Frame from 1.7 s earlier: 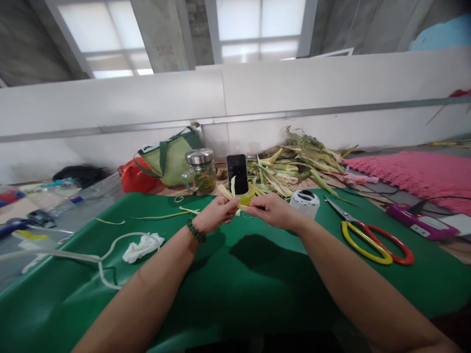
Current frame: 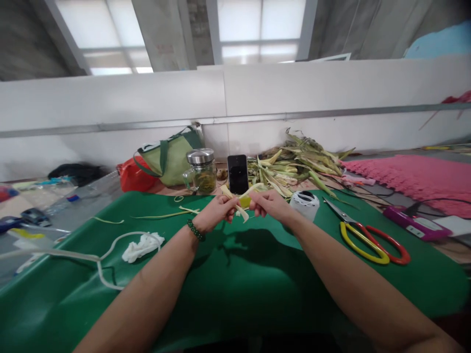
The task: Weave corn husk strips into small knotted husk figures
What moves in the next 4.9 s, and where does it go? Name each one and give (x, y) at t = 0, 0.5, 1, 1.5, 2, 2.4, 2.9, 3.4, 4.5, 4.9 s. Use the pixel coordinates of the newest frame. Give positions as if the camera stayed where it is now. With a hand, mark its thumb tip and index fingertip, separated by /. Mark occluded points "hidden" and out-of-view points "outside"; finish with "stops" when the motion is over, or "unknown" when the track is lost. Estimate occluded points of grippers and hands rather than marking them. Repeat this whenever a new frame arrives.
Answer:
pale woven corn husk strips: (238, 202) (238, 204) (240, 203) (240, 198) (242, 202) (238, 203) (242, 203) (239, 203) (238, 193) (236, 191)
left hand: (247, 198)/(239, 209) (247, 204)/(235, 214) (245, 206)/(239, 193) (249, 198)/(251, 194) (247, 203)/(245, 205) (244, 203)/(240, 202) (252, 209)/(247, 214) (245, 195)/(250, 202) (246, 193)/(243, 195) (243, 190)/(240, 193)
right hand: (245, 194)/(251, 212) (244, 214)/(258, 221) (245, 205)/(247, 214) (243, 200)/(242, 205) (249, 197)/(262, 210) (252, 195)/(268, 208) (242, 201)/(253, 216) (237, 210)/(241, 219) (235, 204)/(245, 205) (238, 200)/(244, 212)

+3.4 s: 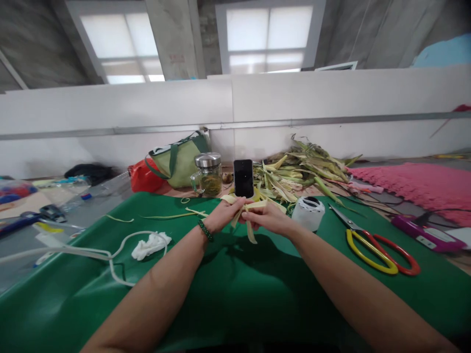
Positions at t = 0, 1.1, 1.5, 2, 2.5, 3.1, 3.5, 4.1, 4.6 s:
pale woven corn husk strips: (245, 206) (244, 197) (242, 194) (241, 196) (241, 196) (253, 210) (258, 223) (256, 215) (246, 209)
left hand: (251, 198)/(255, 206) (252, 196)/(248, 198) (249, 194)/(246, 197) (247, 192)/(246, 201) (248, 193)/(246, 194) (257, 221)/(252, 227) (267, 223)/(250, 232) (269, 223)/(255, 228) (250, 199)/(254, 214)
right hand: (243, 212)/(247, 222) (241, 207)/(250, 208) (244, 203)/(250, 216) (242, 213)/(251, 226) (242, 215)/(248, 227) (246, 210)/(250, 208) (253, 206)/(256, 215) (251, 208)/(263, 220) (252, 218)/(260, 223)

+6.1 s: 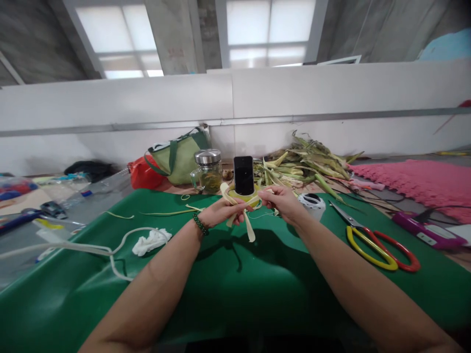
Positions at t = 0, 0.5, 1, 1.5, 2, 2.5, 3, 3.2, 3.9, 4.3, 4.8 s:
pale woven corn husk strips: (244, 204) (246, 203) (249, 206) (243, 202) (240, 202) (238, 200) (238, 200) (239, 201) (242, 195) stops
left hand: (252, 206)/(252, 212) (253, 203)/(252, 211) (258, 211)/(253, 218) (252, 200)/(246, 212) (250, 202)/(244, 208) (247, 199)/(243, 206) (242, 193)/(246, 205) (246, 198)/(243, 204) (244, 198)/(243, 206) (243, 194)/(251, 188) (244, 192)/(247, 194)
right hand: (256, 192)/(262, 199) (264, 181)/(263, 194) (249, 198)/(258, 211) (246, 207)/(262, 218) (249, 211)/(258, 221) (249, 211)/(260, 221) (247, 210)/(265, 219) (248, 210)/(265, 219) (251, 193)/(253, 201) (255, 192)/(261, 203) (255, 194)/(263, 204)

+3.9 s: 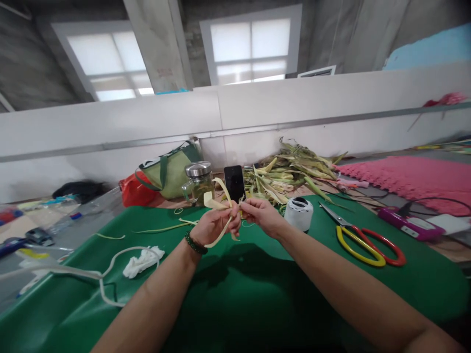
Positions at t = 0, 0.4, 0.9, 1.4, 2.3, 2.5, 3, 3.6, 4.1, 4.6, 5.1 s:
left hand: (234, 209)/(233, 217) (233, 205)/(241, 197) (234, 203)/(237, 204) (234, 203)/(239, 195) (238, 201)/(232, 200) (237, 200)/(232, 201) (235, 196)/(236, 198) (238, 200)/(238, 202) (235, 199)/(236, 201) (233, 199)/(233, 200) (240, 203)/(238, 205)
right hand: (240, 203)/(245, 210) (244, 201)/(251, 212) (246, 204)/(254, 213) (241, 209)/(245, 213) (234, 212)/(239, 223) (231, 217)/(237, 230) (230, 215)/(234, 229) (230, 223)/(233, 238) (229, 224)/(230, 239) (229, 211)/(232, 224) (227, 220)/(232, 233)

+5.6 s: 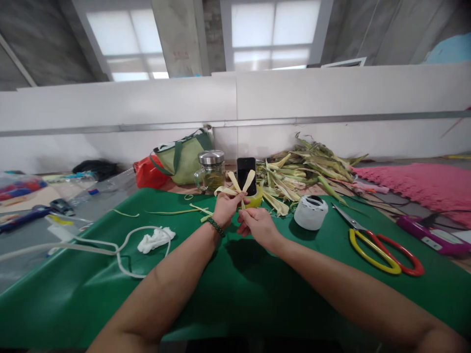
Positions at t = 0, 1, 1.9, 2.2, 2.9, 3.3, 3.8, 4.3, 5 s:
pale woven corn husk strips: (241, 194) (243, 199) (242, 199) (239, 198) (250, 201) (251, 199) (250, 199) (246, 198) (244, 194)
left hand: (251, 192)/(247, 195) (252, 195)/(247, 199) (251, 198)/(248, 201) (247, 196)/(244, 199) (253, 202)/(254, 194) (243, 197)/(250, 183) (244, 198)/(250, 190) (239, 195)/(245, 189) (238, 192)/(241, 188)
right hand: (238, 212)/(239, 224) (255, 191)/(256, 205) (255, 205)/(257, 207) (259, 201)/(258, 205) (266, 191)/(259, 193) (267, 193)/(270, 203) (248, 207)/(255, 214) stops

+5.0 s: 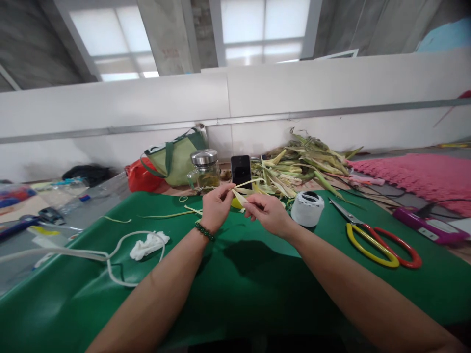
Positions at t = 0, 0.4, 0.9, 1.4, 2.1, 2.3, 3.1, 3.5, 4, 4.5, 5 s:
pale woven corn husk strips: (238, 194) (242, 195) (247, 195) (245, 194) (242, 194) (244, 194) (244, 192) (244, 192) (243, 194) (241, 192) (249, 195)
left hand: (232, 192)/(235, 187) (244, 194)/(247, 193) (255, 205)/(255, 193) (251, 195)/(250, 194) (249, 195)/(246, 195) (249, 197)/(247, 195) (248, 193)/(245, 194) (248, 192)/(244, 194) (247, 193)/(243, 196) (249, 198)/(246, 197) (254, 198)/(250, 200)
right hand: (243, 204)/(246, 214) (245, 200)/(243, 202) (249, 199)/(254, 206) (248, 198)/(254, 201) (244, 204)/(240, 205) (246, 199)/(249, 203) (251, 189)/(254, 198) (252, 192)/(257, 196) (244, 205)/(239, 202) (247, 205)/(243, 205) (251, 194)/(256, 199)

